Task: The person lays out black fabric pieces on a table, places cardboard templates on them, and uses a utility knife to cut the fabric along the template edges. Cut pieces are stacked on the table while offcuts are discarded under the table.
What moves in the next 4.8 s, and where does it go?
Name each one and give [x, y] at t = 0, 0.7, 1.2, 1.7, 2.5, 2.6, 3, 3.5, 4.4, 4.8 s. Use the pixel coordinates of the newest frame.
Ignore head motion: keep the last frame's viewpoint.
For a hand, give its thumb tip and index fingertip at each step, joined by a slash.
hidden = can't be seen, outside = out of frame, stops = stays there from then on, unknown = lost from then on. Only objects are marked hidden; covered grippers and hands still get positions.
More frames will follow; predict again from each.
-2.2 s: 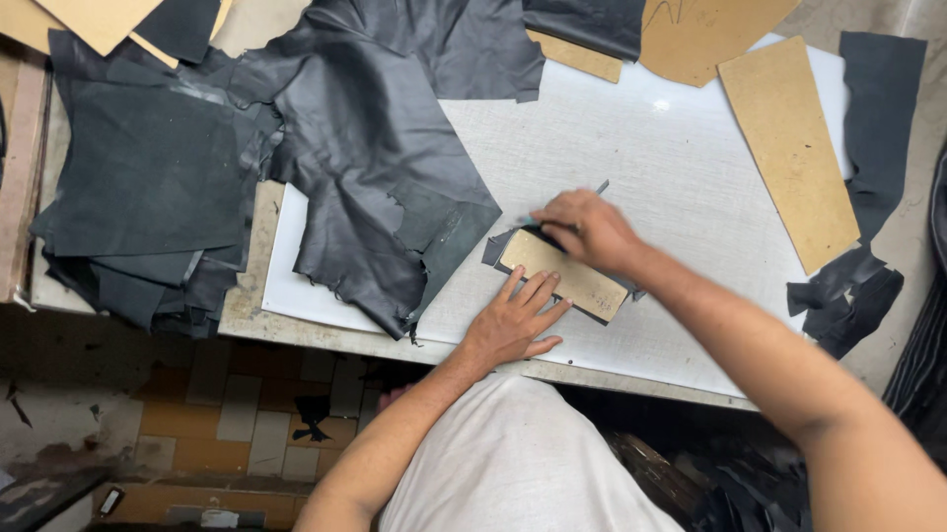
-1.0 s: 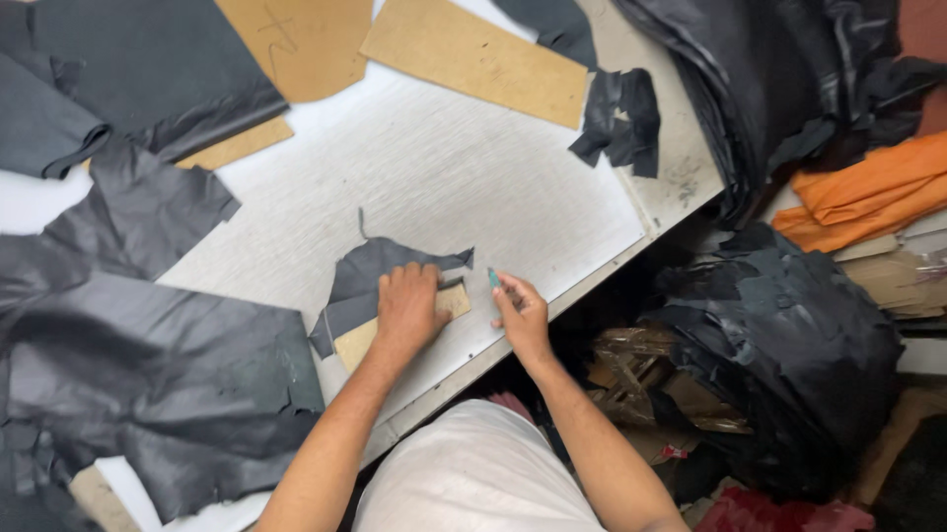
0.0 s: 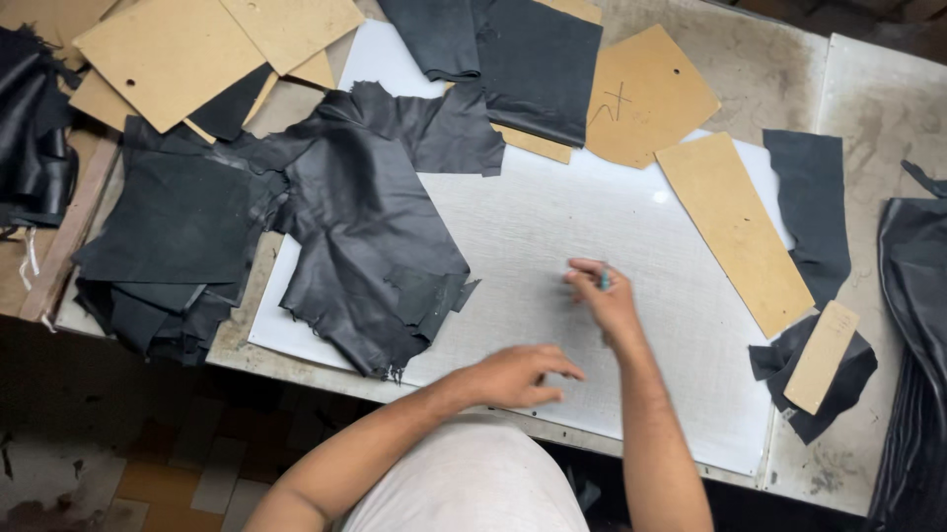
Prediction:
teal utility knife: [604, 279] [733, 310] [642, 384] [659, 323] [643, 363] [644, 362] [657, 372] [671, 390] [756, 338] [756, 338]
large ragged L-shaped black fabric: [370, 229] [370, 229] [518, 299] [425, 301] [497, 254] [496, 255] [496, 274] [511, 297] [533, 298] [540, 286]
left hand: [554, 397]/[576, 374] [376, 273]/[376, 261] [444, 257]/[417, 267] [259, 147]/[264, 195] [436, 323]/[422, 314] [451, 323]/[439, 308] [427, 374]/[400, 369] [411, 291]/[391, 298] [493, 368]/[520, 354] [511, 353]/[511, 339]
right hand: [575, 276]/[573, 265] [693, 309]/[713, 283] [616, 375]/[629, 385] [638, 305]/[642, 310] [627, 325]/[635, 318] [626, 326]/[632, 321] [632, 348]/[639, 342] [636, 376]/[651, 370] [625, 325]/[630, 309] [527, 371]/[541, 322]

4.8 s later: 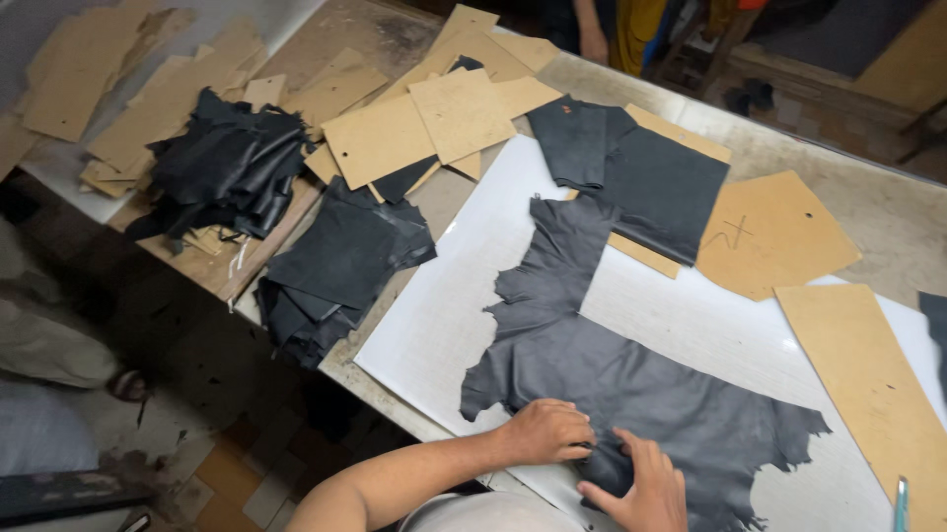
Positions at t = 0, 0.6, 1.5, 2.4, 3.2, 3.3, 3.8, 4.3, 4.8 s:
large ragged L-shaped black fabric: [629, 392] [604, 390] [616, 387] [620, 366] [544, 321] stops
rounded cardboard template marked XL: [772, 233] [772, 233] [772, 233] [772, 233] [772, 233] [772, 233] [775, 218] outside outside
long tapered cardboard template: [866, 392] [866, 392] [866, 392] [866, 392] [866, 392] [866, 392] [905, 367] [928, 411] [928, 411]
left hand: [585, 455]/[588, 440] [590, 456]/[584, 423] [517, 376]/[509, 358] [556, 364]/[567, 344] [648, 434]/[640, 355] [647, 431]/[638, 355] [648, 413]/[641, 353] [649, 416]/[640, 358] outside/[749, 528]
right hand: [599, 481]/[624, 433] [642, 463]/[627, 473] [596, 448]/[597, 429] [542, 393]/[561, 349] [738, 321]/[782, 299] [752, 300]/[808, 290] [773, 242]/[785, 230] [920, 505]/outside outside

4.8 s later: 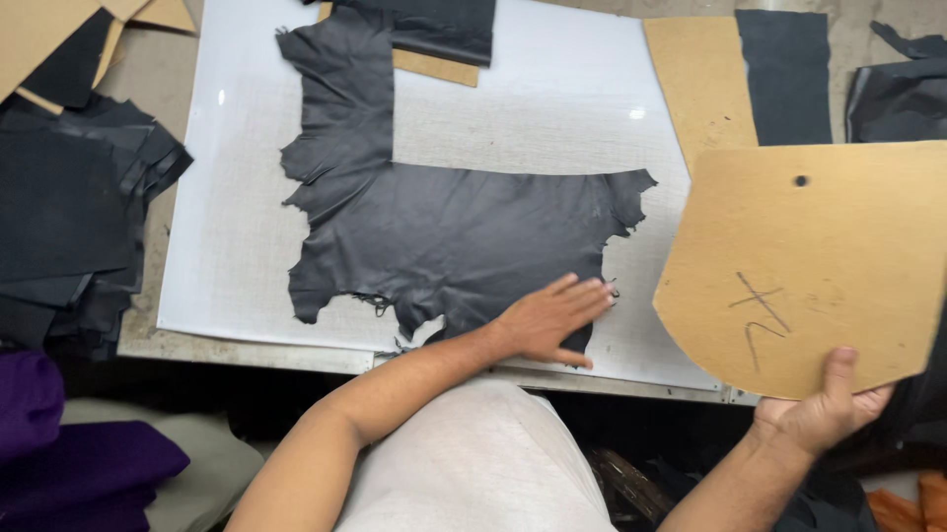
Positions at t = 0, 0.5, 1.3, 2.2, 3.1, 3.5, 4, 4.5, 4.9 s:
teal utility knife: [710, 244] [710, 244] [710, 244] [711, 233] [514, 183] [546, 188] [589, 195] [552, 291] [518, 381]
rounded cardboard template marked XL: [806, 266] [556, 232] [499, 246] [506, 249] stops
left hand: [585, 358]/[599, 285] [413, 313]/[372, 223] [460, 250]/[446, 178] [474, 260]/[457, 184] [495, 273]/[480, 197] [513, 302]/[509, 216] [509, 305]/[524, 215] [511, 309]/[525, 218] [509, 315]/[523, 226]
right hand: [832, 344]/[878, 325] [627, 235]/[650, 194] [564, 321]/[575, 299] [699, 254]/[710, 242] [514, 188]/[508, 172] [527, 187]/[508, 173] [586, 201]/[584, 185] [591, 306]/[599, 292] [520, 377]/[534, 365]

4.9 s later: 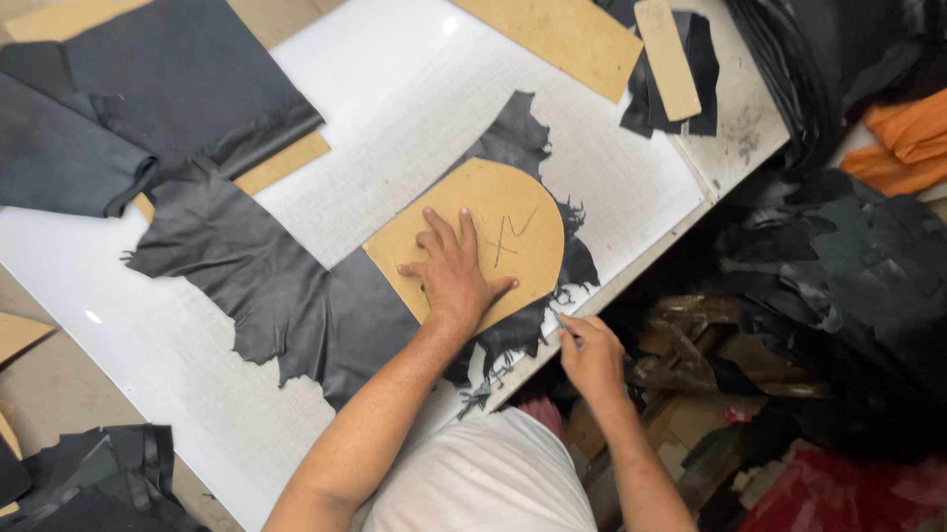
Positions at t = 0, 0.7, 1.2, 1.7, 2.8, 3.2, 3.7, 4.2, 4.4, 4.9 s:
teal utility knife: [567, 328] [691, 353] [383, 283] hidden [628, 247] [576, 294] [513, 158] [510, 144] [509, 138] [506, 121]
large ragged L-shaped black fabric: [281, 296] [281, 296] [281, 296] [281, 296] [281, 296] [261, 299] [300, 315] [287, 398] [273, 400] [379, 326]
rounded cardboard template marked XL: [471, 244] [471, 244] [471, 244] [471, 244] [477, 244] [449, 93] [370, 145] stops
rounded dark fabric panel: hidden hidden hidden hidden hidden [407, 67] [336, 79] stops
thin curved black fabric offcut: [515, 136] [645, 313] hidden hidden hidden hidden hidden hidden hidden hidden
left hand: [516, 289]/[464, 215] [381, 159]/[384, 115] [407, 201]/[443, 178] [428, 199]/[457, 181] [457, 263]/[431, 182] [440, 106]/[440, 99] [348, 401]/[336, 425] [313, 521]/outside outside [275, 422]/[256, 400]
right hand: [565, 324]/[565, 306] [678, 363]/[682, 355] [389, 282]/[384, 257] [444, 361]/[433, 339] [614, 255]/[608, 239] [560, 293]/[550, 287] [506, 171]/[508, 139] [251, 311]/[223, 268] [220, 312]/[211, 268] [393, 225]/[395, 206]

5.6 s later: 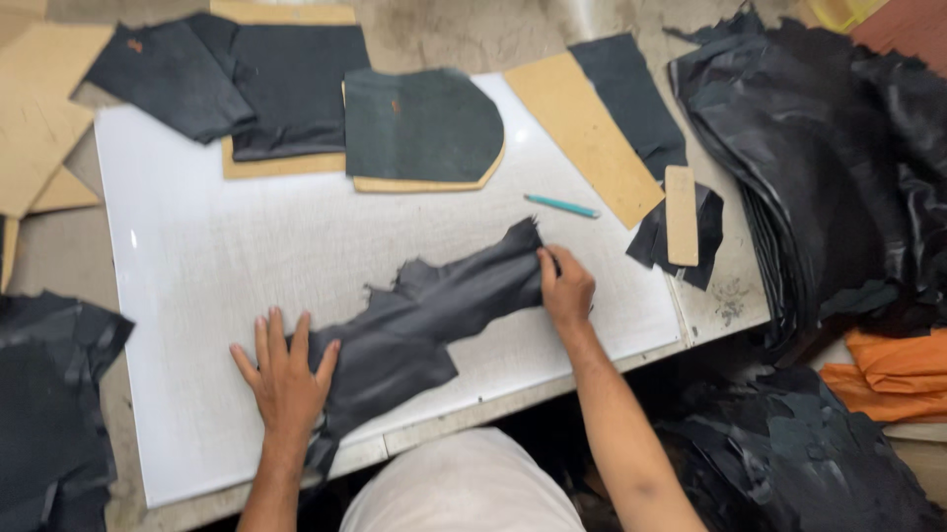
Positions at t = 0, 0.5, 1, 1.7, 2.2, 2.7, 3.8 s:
teal utility knife: [562, 205] [562, 205] [530, 217] [265, 452] [279, 451] [465, 391] [592, 225]
large ragged L-shaped black fabric: [422, 325] [400, 329] [388, 328] [382, 333] [389, 331] [401, 324] outside
left hand: [337, 349]/[302, 318] [284, 324]/[270, 317] [282, 435]/[262, 440] [265, 436]/[257, 446] [259, 443]/[251, 451] [353, 340]/[344, 329] outside
right hand: [539, 256]/[544, 251] [522, 277]/[527, 263] [559, 221]/[556, 203] [324, 434]/[306, 418] [350, 447]/[314, 431] [457, 399]/[452, 384] [568, 218]/[582, 197]

